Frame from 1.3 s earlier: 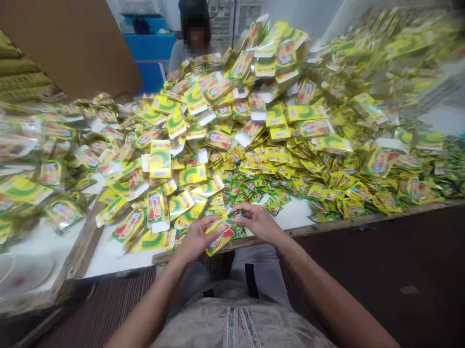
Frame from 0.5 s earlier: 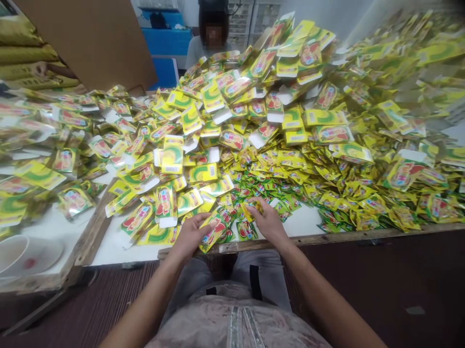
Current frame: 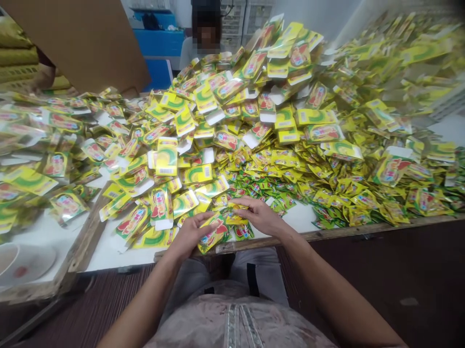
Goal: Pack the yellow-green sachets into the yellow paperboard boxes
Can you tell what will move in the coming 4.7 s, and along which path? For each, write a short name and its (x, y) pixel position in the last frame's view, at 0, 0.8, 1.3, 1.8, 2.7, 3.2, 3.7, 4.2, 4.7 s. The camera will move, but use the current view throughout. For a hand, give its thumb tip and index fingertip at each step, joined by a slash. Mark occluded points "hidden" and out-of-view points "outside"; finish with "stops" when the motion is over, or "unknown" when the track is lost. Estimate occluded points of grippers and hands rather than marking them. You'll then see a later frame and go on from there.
yellow paperboard box: (215, 188) (215, 188) (215, 188) (219, 187) (210, 215) (217, 239) (221, 241) (212, 236) (218, 243)
right hand: (234, 210)/(227, 204) (235, 216)/(237, 202) (221, 219)/(221, 203) (232, 178)/(237, 188) (243, 183)/(241, 179) (236, 215)/(236, 210) (230, 224)/(232, 215) (243, 232)/(247, 225) (231, 223)/(241, 223)

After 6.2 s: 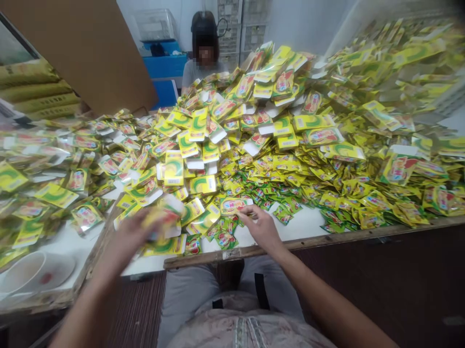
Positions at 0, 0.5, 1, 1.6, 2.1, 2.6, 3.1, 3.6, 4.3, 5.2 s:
yellow paperboard box: (235, 206) (227, 219) (212, 229) (228, 235) (230, 233) (231, 238) (245, 234) (234, 237) (229, 240) (225, 235)
yellow-green sachet: hidden hidden hidden hidden hidden hidden (285, 212) (255, 221) (243, 225) hidden
left hand: (166, 215)/(163, 214) (222, 220)/(215, 202) (213, 228)/(207, 222) (229, 228)/(224, 226) (230, 227)/(224, 227) (233, 230)/(229, 228) (244, 231)/(240, 225) (238, 229)/(232, 224) (236, 230)/(233, 223) (231, 235)/(230, 232)
right hand: (237, 214)/(238, 215) (237, 215)/(239, 207) (244, 191)/(235, 188) (260, 227)/(252, 222) (262, 216)/(259, 212) (251, 223)/(248, 223) (282, 211)/(289, 214) (257, 219)/(260, 226) (241, 224)/(246, 224) (233, 225)/(231, 224)

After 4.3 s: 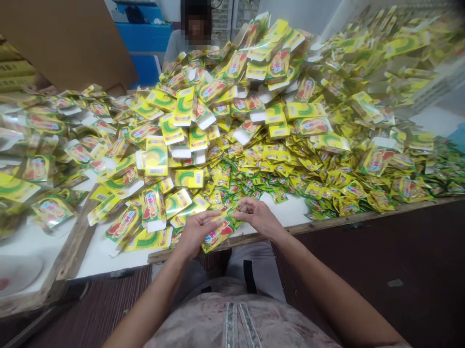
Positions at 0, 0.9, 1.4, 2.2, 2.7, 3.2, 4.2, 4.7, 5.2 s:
yellow paperboard box: (190, 210) (190, 210) (190, 210) (190, 210) (190, 210) (178, 202) (220, 218) (225, 218) (219, 221)
bunch of yellow-green sachets: hidden hidden hidden (250, 211) (233, 220) (235, 215) (238, 196) (239, 198) (233, 198)
left hand: (226, 222)/(223, 214) (220, 227)/(220, 224) (127, 179)/(120, 174) (224, 231)/(224, 222) (229, 231)/(227, 218) (180, 211)/(178, 192) (226, 209)/(223, 201) (229, 219)/(227, 209) (221, 220)/(220, 206)
right hand: (231, 216)/(236, 215) (223, 217)/(221, 216) (250, 161)/(251, 152) (249, 210)/(260, 218) (234, 218)/(238, 224) (239, 212)/(242, 214) (242, 194)/(245, 199) (242, 194)/(245, 197) (233, 193)/(238, 197)

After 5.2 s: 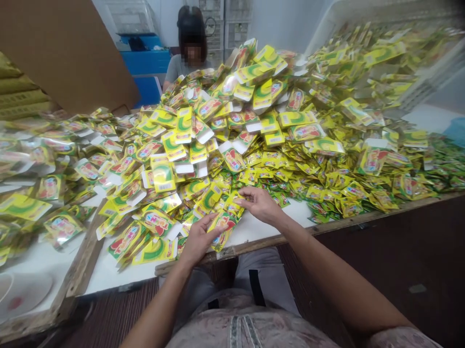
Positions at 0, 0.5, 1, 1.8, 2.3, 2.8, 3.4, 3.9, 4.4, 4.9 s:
yellow paperboard box: (222, 228) (223, 235) (221, 240) (219, 246) (219, 244) hidden hidden hidden hidden hidden
yellow paperboard box: (209, 198) (209, 198) (209, 198) (209, 198) (209, 198) (209, 198) (209, 200) (216, 224) (224, 227) (206, 234)
bunch of yellow-green sachets: (235, 205) (234, 218) hidden hidden hidden hidden hidden hidden hidden hidden
yellow-green sachet: hidden hidden hidden hidden hidden hidden (250, 206) (246, 216) (238, 208) hidden
left hand: (224, 227)/(223, 214) (223, 227)/(223, 219) (226, 231)/(224, 223) (228, 241)/(222, 227) (224, 241)/(223, 235) unknown
right hand: (234, 201)/(239, 204) (236, 218)/(236, 217) (236, 226)/(240, 222) (229, 239)/(232, 219) (231, 231)/(230, 213) (247, 207)/(233, 199) (252, 209)/(248, 207) (245, 213)/(248, 217) (239, 206)/(246, 212) (226, 207)/(230, 211)

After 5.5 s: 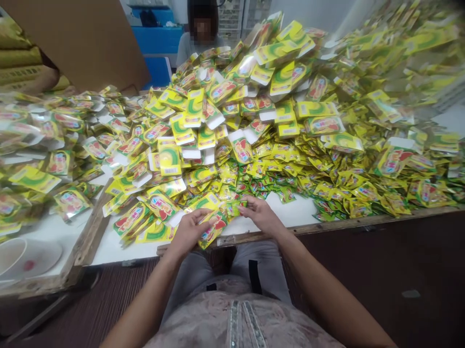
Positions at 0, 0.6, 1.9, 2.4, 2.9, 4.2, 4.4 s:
yellow paperboard box: (214, 228) (220, 231) (141, 192) hidden hidden hidden hidden
yellow paperboard box: (203, 204) (203, 204) (203, 204) (208, 202) (212, 213) (234, 219) (234, 225)
left hand: (217, 220)/(214, 214) (227, 222)/(222, 214) (143, 191)/(130, 191) (217, 213)/(207, 189) (211, 216)/(203, 202) (226, 217)/(225, 211) (232, 219)/(231, 213)
right hand: (239, 207)/(239, 206) (231, 210)/(238, 210) (234, 189)/(234, 182) (259, 183)/(255, 179) (247, 204)/(247, 201) (273, 190)/(272, 187) (285, 203)/(283, 193)

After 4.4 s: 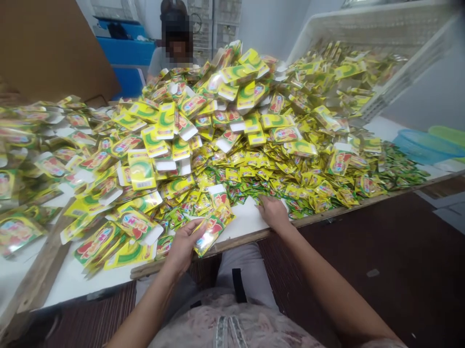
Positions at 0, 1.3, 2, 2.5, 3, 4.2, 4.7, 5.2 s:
yellow paperboard box: (211, 232) (203, 235) (197, 241) hidden hidden hidden hidden hidden
yellow paperboard box: (219, 198) (219, 198) (219, 198) (219, 204) (194, 218) (197, 240) (192, 231) (188, 236)
yellow-green sachet: (259, 203) (219, 218) hidden hidden hidden hidden hidden hidden
left hand: (210, 226)/(210, 220) (205, 226)/(206, 221) (203, 233)/(203, 225) unknown
right hand: (261, 204)/(260, 195) (221, 218)/(219, 212) (206, 223)/(206, 207) (223, 208)/(230, 197) (207, 213)/(212, 213) (212, 214)/(208, 207) (217, 210)/(214, 205) (213, 214)/(212, 199)

